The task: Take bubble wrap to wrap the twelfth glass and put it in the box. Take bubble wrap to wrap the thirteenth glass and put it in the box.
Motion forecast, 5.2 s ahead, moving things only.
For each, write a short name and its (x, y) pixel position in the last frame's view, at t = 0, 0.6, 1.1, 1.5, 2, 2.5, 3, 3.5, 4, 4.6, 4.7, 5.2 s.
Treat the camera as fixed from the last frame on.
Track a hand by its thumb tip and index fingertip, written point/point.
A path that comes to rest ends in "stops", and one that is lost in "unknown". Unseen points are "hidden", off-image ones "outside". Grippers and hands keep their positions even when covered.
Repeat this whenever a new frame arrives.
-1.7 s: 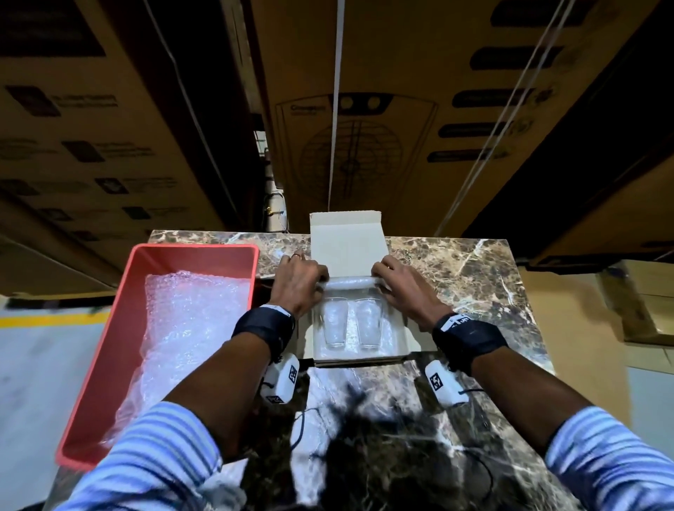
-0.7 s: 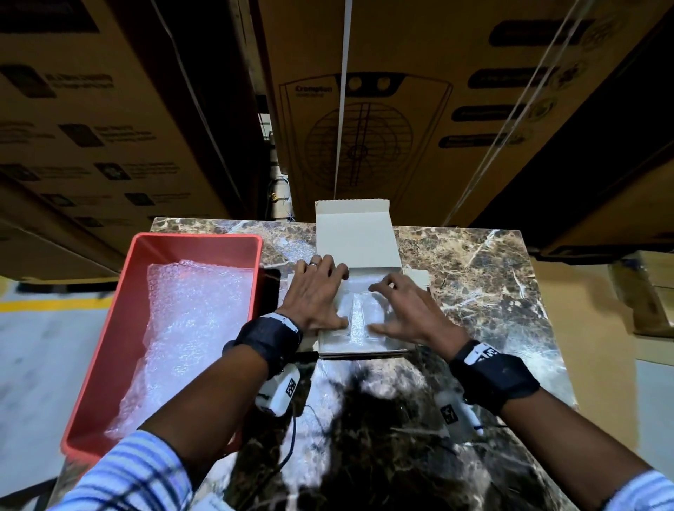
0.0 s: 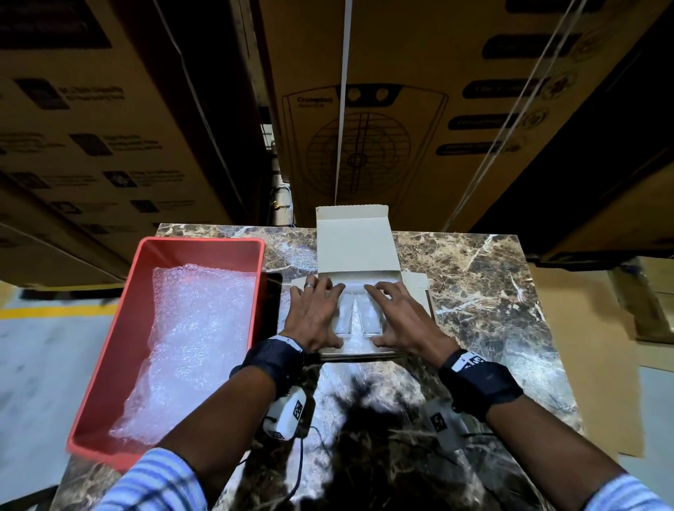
clear bubble wrap sheet: (195, 342) (195, 342) (195, 342) (195, 342) (187, 357) (202, 327) (309, 362) (418, 417) (445, 436) (463, 441) (461, 440) (405, 437)
left hand: (342, 346)/(340, 287) (331, 304)/(334, 274) (214, 314)/(216, 287) (208, 402)/(201, 361) (178, 379)/(187, 369) (176, 301)/(172, 303) (304, 320)/(301, 345) (393, 403)/(385, 375) (352, 414)/(352, 384) (383, 437)/(378, 408) (389, 455)/(387, 406) (370, 465)/(368, 391)
right hand: (370, 342)/(369, 284) (357, 305)/(355, 285) (240, 288)/(228, 286) (216, 380)/(211, 343) (218, 350)/(218, 358) (256, 258)/(241, 263) (326, 341)/(336, 288) (437, 362)/(451, 372) (527, 400)/(531, 392) (546, 417)/(557, 428) (540, 414)/(554, 429) (448, 419)/(446, 417)

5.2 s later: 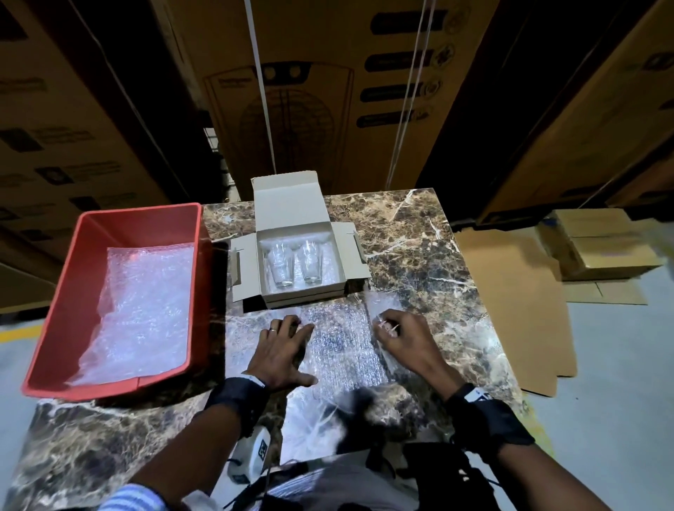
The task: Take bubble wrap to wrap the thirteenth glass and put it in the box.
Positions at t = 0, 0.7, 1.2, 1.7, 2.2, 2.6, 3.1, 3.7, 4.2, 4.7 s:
clear bubble wrap sheet: (339, 346) (326, 340) (333, 336) (343, 344) (350, 344) (379, 340) (393, 337) (374, 344) (383, 362) (383, 355)
left hand: (317, 382)/(312, 326) (306, 370)/(304, 323) (323, 375)/(320, 326) (321, 381)/(320, 323) (322, 382)/(325, 322) (343, 355)/(350, 328) (424, 398)/(402, 359) (367, 401)/(370, 390) (367, 385)/(366, 383) (354, 375)/(343, 335)
right hand: (374, 327)/(373, 327) (331, 347)/(326, 344) (330, 360)/(330, 336) (384, 334)/(391, 311) (388, 333)/(394, 335) (416, 342)/(422, 336) (422, 357)/(431, 355) (402, 381)/(425, 354) (404, 391)/(397, 382) (416, 359)/(413, 355)

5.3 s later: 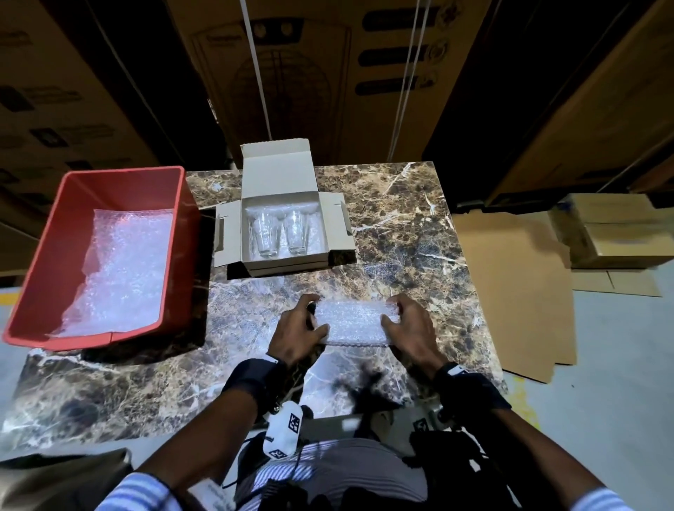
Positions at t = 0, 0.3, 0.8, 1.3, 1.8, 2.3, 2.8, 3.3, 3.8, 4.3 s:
left hand: (328, 325)/(321, 299) (340, 330)/(340, 306) (337, 347)/(347, 317) (337, 352)/(340, 317) (332, 356)/(328, 315) (336, 360)/(341, 329) (333, 345)/(340, 335) (331, 322)/(328, 321) (327, 309)/(328, 283) (327, 313)/(337, 290)
right hand: (381, 318)/(386, 301) (381, 321)/(389, 298) (350, 339)/(352, 315) (350, 344)/(359, 313) (361, 351)/(382, 315) (365, 360)/(366, 339) (387, 353)/(369, 329) (379, 332)/(379, 335) (388, 310)/(390, 307) (383, 316)/(379, 301)

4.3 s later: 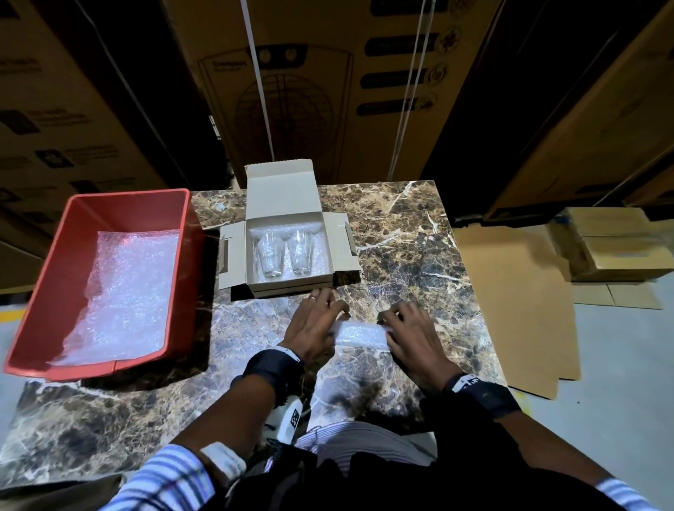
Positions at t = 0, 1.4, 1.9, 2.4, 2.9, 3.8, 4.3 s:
clear bubble wrap sheet: (360, 335) (358, 332) (361, 329) (353, 319) (295, 264) (287, 276) (288, 277)
left hand: (332, 335)/(342, 311) (337, 339)/(339, 332) (336, 333)/(335, 331) (325, 327)/(324, 323) (264, 281)/(266, 266) (261, 277)/(266, 269) (262, 278)/(265, 273)
right hand: (389, 338)/(384, 322) (385, 338)/(377, 330) (384, 344)/(382, 331) (385, 326)/(374, 318) (327, 269)/(319, 254) (317, 269)/(309, 268) (318, 267)/(309, 268)

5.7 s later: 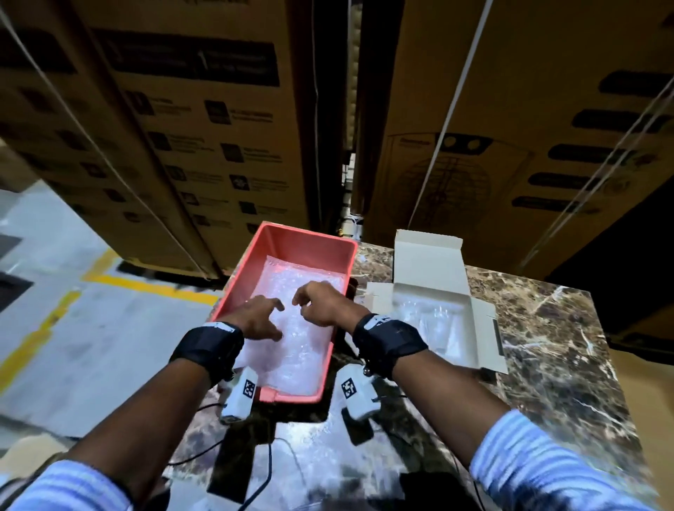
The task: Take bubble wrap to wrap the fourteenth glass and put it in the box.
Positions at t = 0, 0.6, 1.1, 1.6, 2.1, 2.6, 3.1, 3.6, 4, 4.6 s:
clear bubble wrap sheet: (295, 327) (282, 327) (282, 323) (327, 297) (414, 317) (505, 421) (490, 466) (483, 468) (493, 473) (518, 481)
left hand: (278, 337)/(279, 308) (264, 341)/(271, 326) (291, 265)/(288, 262) (318, 294)/(308, 294) (394, 284)/(395, 301) (439, 378)/(440, 380) (393, 391)/(385, 372) (377, 422)/(379, 389) (394, 439)/(381, 393) (427, 482)/(431, 429)
right hand: (308, 308)/(296, 306) (305, 325)/(301, 322) (293, 306)/(297, 294) (379, 273)/(368, 284) (421, 324)/(432, 298) (548, 400)/(527, 405) (598, 456)/(572, 467) outside/(595, 474) (573, 490)/(588, 487) (622, 505)/(633, 509)

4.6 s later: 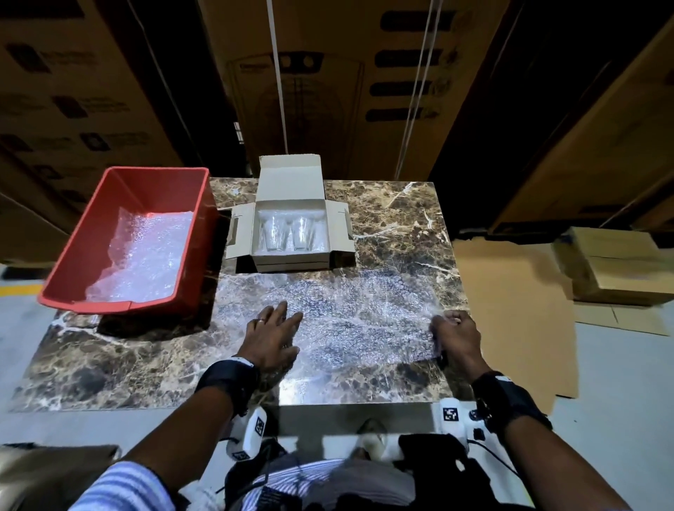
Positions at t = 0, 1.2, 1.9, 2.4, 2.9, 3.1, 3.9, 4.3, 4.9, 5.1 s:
clear bubble wrap sheet: (353, 319) (283, 318) (275, 317) (279, 320) (292, 324) (297, 326) (291, 324) (289, 324) (296, 327) (307, 325)
left hand: (298, 349)/(300, 311) (267, 356)/(264, 306) (248, 342)/(254, 296) (269, 340)/(276, 308) (271, 344)/(280, 308) (273, 344)/(282, 310) (274, 346)/(283, 310) (272, 350)/(280, 310) (265, 362)/(280, 307) (271, 342)/(290, 302)
right hand: (434, 318)/(442, 319) (303, 314)/(302, 317) (259, 321)/(262, 334) (316, 353)/(307, 349) (341, 368)/(350, 333) (346, 357)/(368, 337) (290, 334)/(298, 305) (300, 331)/(316, 301) (322, 308)/(345, 289) (346, 315)/(351, 316)

